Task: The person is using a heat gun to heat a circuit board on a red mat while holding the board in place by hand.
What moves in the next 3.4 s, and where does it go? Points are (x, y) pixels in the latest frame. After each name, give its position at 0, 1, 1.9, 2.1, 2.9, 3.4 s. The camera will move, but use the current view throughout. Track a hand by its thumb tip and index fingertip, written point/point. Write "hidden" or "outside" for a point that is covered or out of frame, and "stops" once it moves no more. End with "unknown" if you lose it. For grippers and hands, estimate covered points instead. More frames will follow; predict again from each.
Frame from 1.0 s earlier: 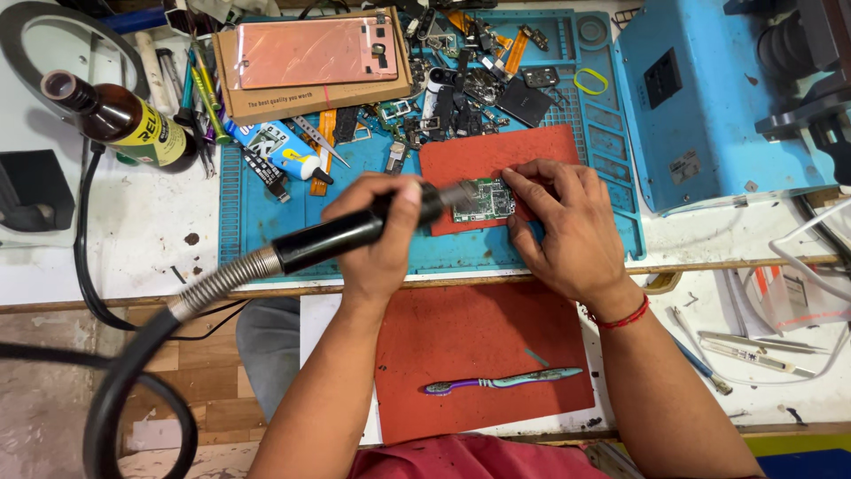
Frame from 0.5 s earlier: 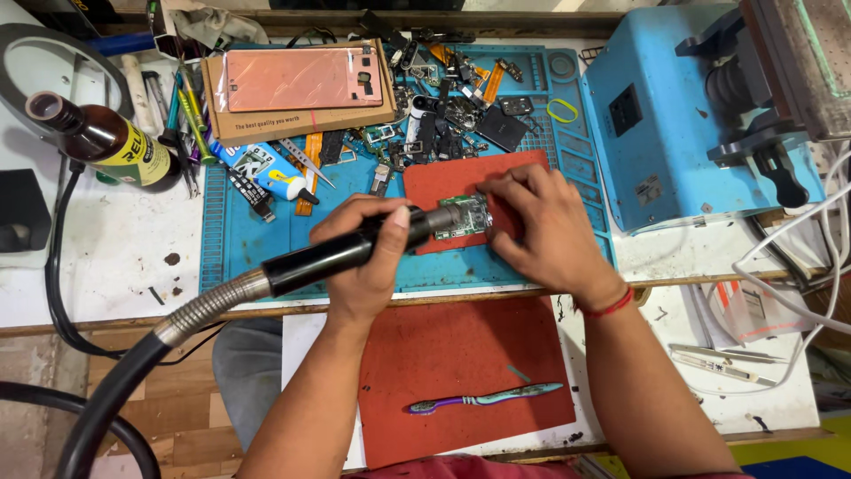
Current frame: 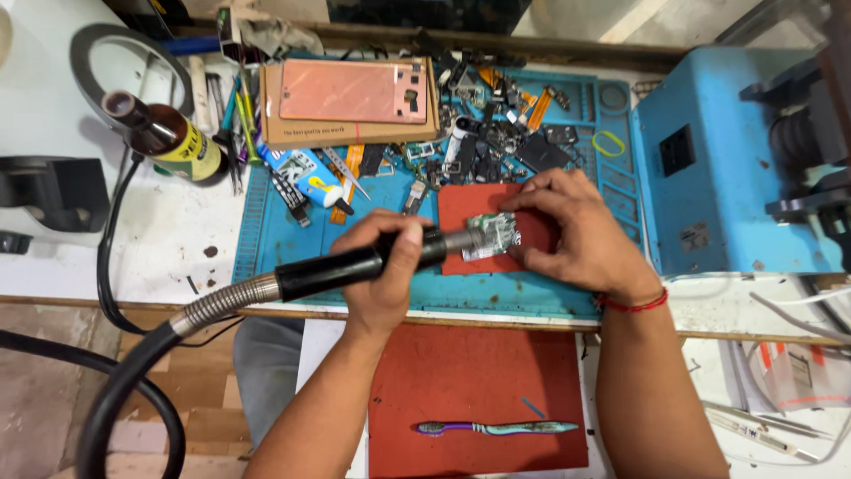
left hand: (416, 229)/(420, 228) (424, 217)/(421, 208) (438, 245)/(435, 232) (433, 240)/(433, 225) (438, 242)/(439, 225) (425, 228)/(426, 216)

